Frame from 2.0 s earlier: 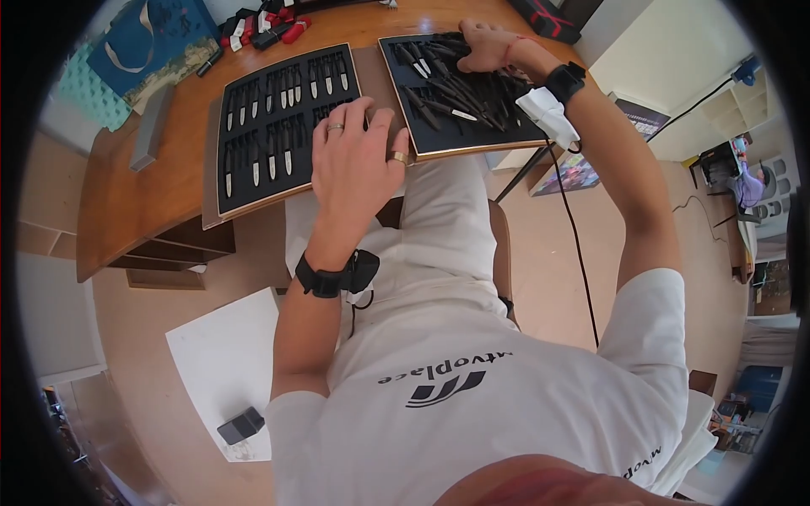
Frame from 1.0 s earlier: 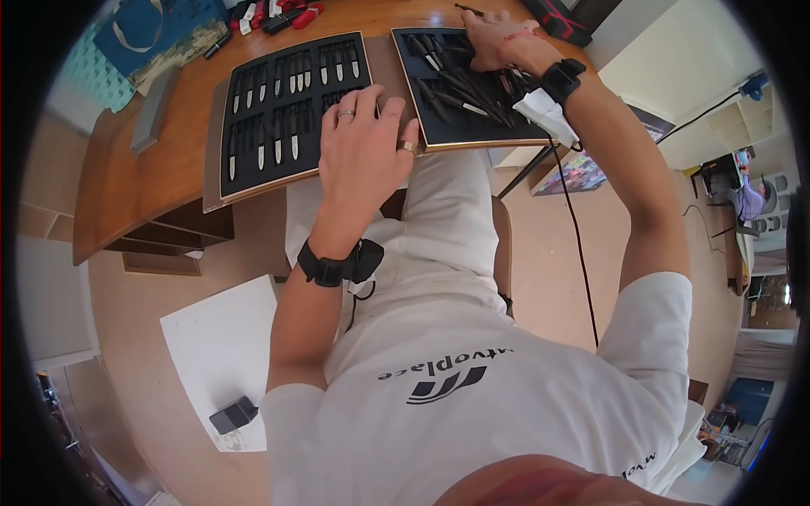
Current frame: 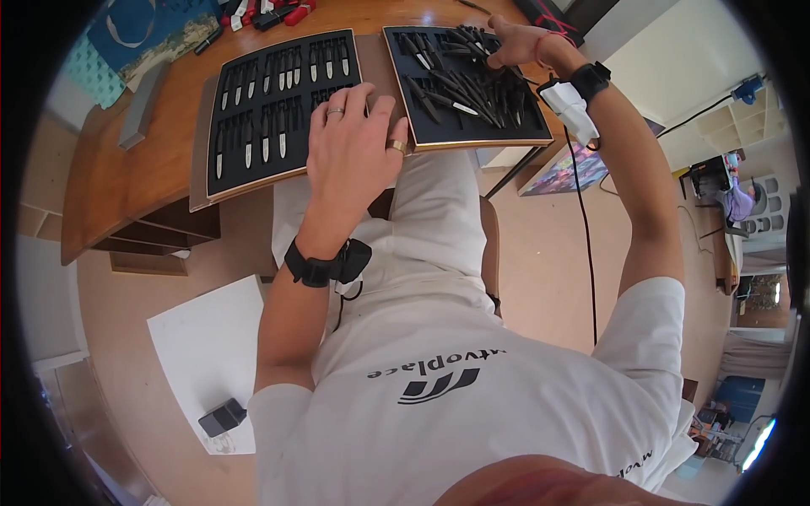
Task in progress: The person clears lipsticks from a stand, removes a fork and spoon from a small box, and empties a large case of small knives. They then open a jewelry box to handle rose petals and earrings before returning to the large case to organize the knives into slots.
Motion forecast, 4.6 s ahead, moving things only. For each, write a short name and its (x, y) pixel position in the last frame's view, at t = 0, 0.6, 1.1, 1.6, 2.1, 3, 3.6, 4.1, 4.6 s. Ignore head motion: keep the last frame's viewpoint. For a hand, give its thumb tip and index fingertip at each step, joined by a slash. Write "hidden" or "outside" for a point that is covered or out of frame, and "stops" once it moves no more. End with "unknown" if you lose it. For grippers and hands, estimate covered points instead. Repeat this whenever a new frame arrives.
bunch of small dark knives: (266, 133) (266, 133) (266, 133) (266, 133) (266, 133) (266, 133) (266, 133) (327, 112) hidden
left hand: (399, 123)/(387, 103) (399, 124)/(387, 104) (400, 125)/(387, 105) (398, 122)/(385, 103) (399, 122)/(384, 108) (397, 123)/(383, 95) (292, 129)/(262, 91) (348, 130)/(333, 63) (338, 126)/(352, 61)
right hand: (489, 64)/(491, 23) (490, 65)/(491, 30) (488, 69)/(492, 33) (499, 67)/(501, 34) (499, 56)/(508, 42) (513, 36)/(526, 13) (560, 82)/(567, 81) stops

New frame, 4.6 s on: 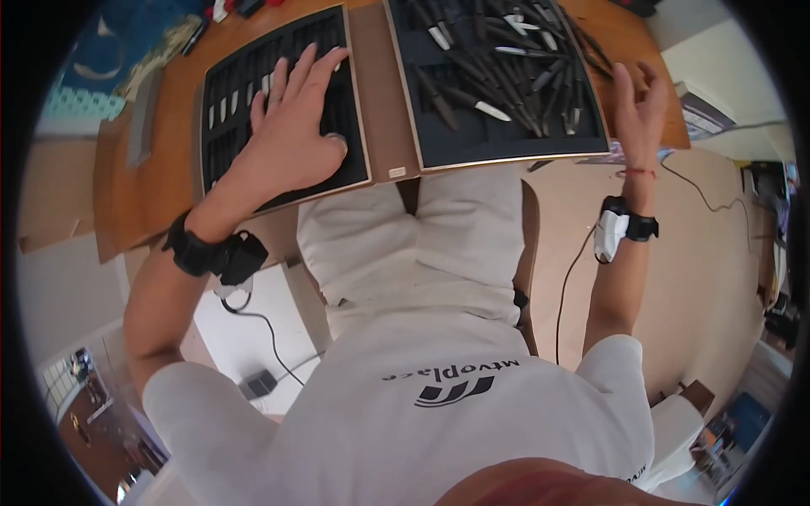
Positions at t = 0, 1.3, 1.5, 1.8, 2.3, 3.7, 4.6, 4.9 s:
bunch of small dark knives: hidden (267, 126) (263, 122) (242, 106) (262, 106) stops
bunch of small dark knives: (259, 76) (259, 76) (259, 76) (259, 76) (259, 76) (305, 51) (269, 63) (266, 72)
left hand: (330, 139)/(338, 53) (258, 174)/(260, 97) (251, 173)/(256, 102) (218, 170)/(211, 94) (223, 186)/(212, 120) (320, 62)/(309, 5) (274, 79)/(280, 20) (272, 88)/(265, 28)
right hand: (617, 68)/(637, 64) (631, 70)/(651, 70) stops

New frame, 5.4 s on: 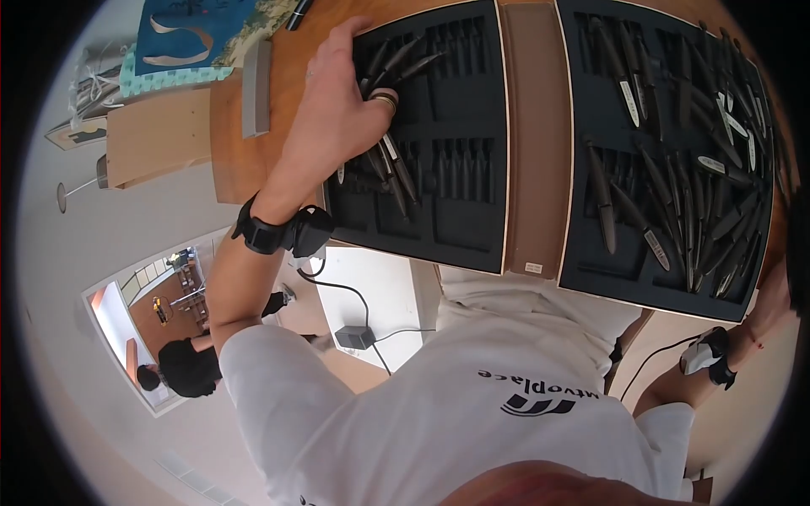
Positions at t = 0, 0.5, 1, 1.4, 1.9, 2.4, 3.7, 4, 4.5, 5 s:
large brown knife case with black slotted trays: (539, 137) (539, 137) (539, 137) (539, 137) (539, 137) (539, 137) (623, 59) (635, 58) (638, 71) (668, 134)
bunch of small dark knives: (696, 162) (696, 162) (696, 162) (696, 162) (696, 162) (696, 162) (696, 162) (696, 162) (757, 110) (771, 139)
bunch of small dark knives: (386, 171) (386, 171) (386, 171) (386, 171) (386, 171) (386, 171) (386, 171) (386, 171) (420, 46) hidden
bunch of small dark knives: (395, 66) (378, 71) (377, 73) (375, 71) (370, 71) outside outside outside outside hidden
left hand: (382, 91)/(366, 19) (347, 110)/(348, 34) (352, 116)/(343, 42) (339, 103)/(342, 31) (329, 102)/(339, 40) (288, 76)/(286, 50) (311, 130)/(331, 138) (312, 127)/(332, 130) (292, 140)/(317, 135) unknown

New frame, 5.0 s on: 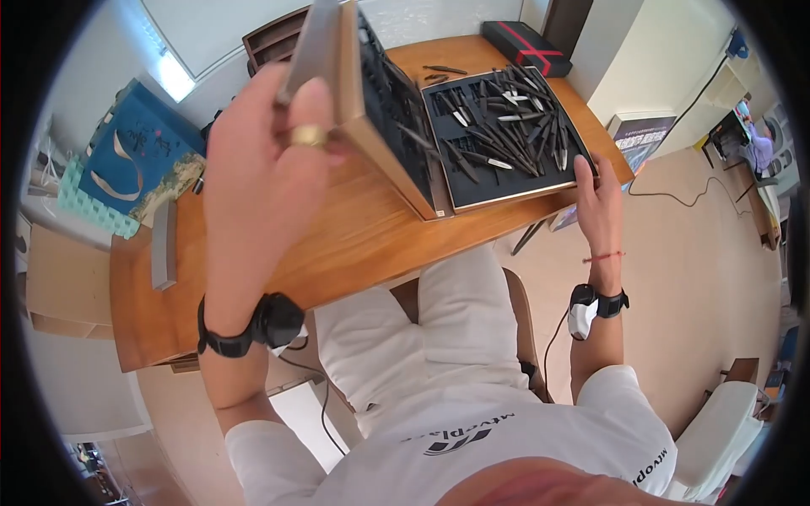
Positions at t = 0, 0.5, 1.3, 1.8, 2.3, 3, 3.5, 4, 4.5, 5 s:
large brown knife case with black slotted trays: (428, 142) (446, 130) (452, 38) (453, 52) (454, 57) (406, 182) (373, 213) (371, 220) (382, 217) (386, 215)
bunch of small dark knives: (506, 123) (502, 114) (459, 83) (435, 69) stops
left hand: (329, 77)/(329, 81) (382, 10)/(386, 27) outside outside unknown
right hand: (580, 159)/(586, 157) (589, 128)/(586, 121) (604, 14)/(598, 34) (619, 28)/(602, 39) (652, 76)/(629, 71) (565, 212)/(565, 193) (524, 95)/(538, 98) (500, 158)/(506, 123) (519, 147)/(518, 126) (480, 119)/(491, 79)

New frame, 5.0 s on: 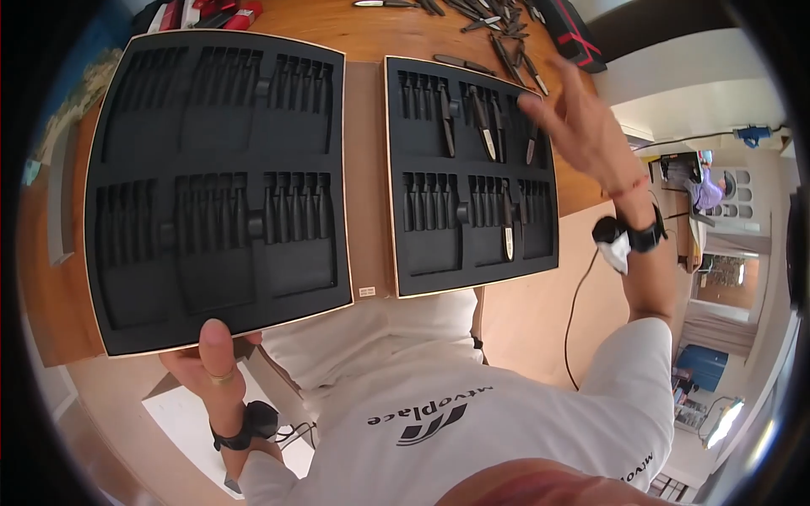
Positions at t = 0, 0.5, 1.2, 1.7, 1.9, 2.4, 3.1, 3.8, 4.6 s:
large brown knife case with black slotted trays: (367, 177) (349, 189) (363, 174) (353, 175) (376, 176) (368, 173) (369, 179) (363, 180) (360, 178)
left hand: (209, 323)/(199, 287) (204, 334)/(198, 289) (146, 317)/(176, 269) (141, 300)/(165, 263) (154, 316)/(206, 293) (156, 312)/(191, 274) (149, 313)/(168, 267) (146, 317)/(157, 268) (145, 304)/(174, 265)
right hand: (532, 95)/(560, 55) (541, 145)/(539, 103) (452, 142)/(492, 76) (474, 127)/(493, 102) (486, 130)/(499, 101) (488, 136)/(511, 105) (517, 84)/(521, 56) (522, 231)/(524, 162) (549, 83)/(554, 59)

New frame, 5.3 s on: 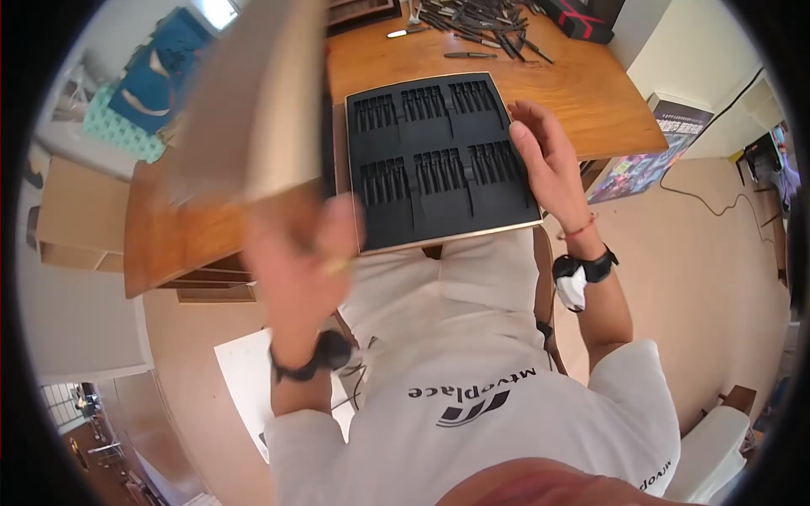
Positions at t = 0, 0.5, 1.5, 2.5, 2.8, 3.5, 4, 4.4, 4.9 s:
large brown knife case with black slotted trays: (354, 158) (459, 144) (237, 209) (221, 136) (234, 131) (220, 137) stops
black gift box with red ribbon: (580, 18) (580, 18) (580, 18) hidden hidden outside outside outside outside
left hand: (335, 201)/(298, 192) (429, 245)/(452, 189) (240, 293)/(214, 255) (204, 195)/(195, 170) (211, 178)/(200, 156) (395, 90)/(395, 70) stops
right hand: (512, 130)/(515, 105) (582, 135)/(563, 120) (531, 192)/(515, 171) (583, 103)/(569, 101) (565, 79)/(558, 78) (574, 35)/(565, 8) (572, 25)/(556, 5) (571, 28)/(560, 19) (577, 1)/outside

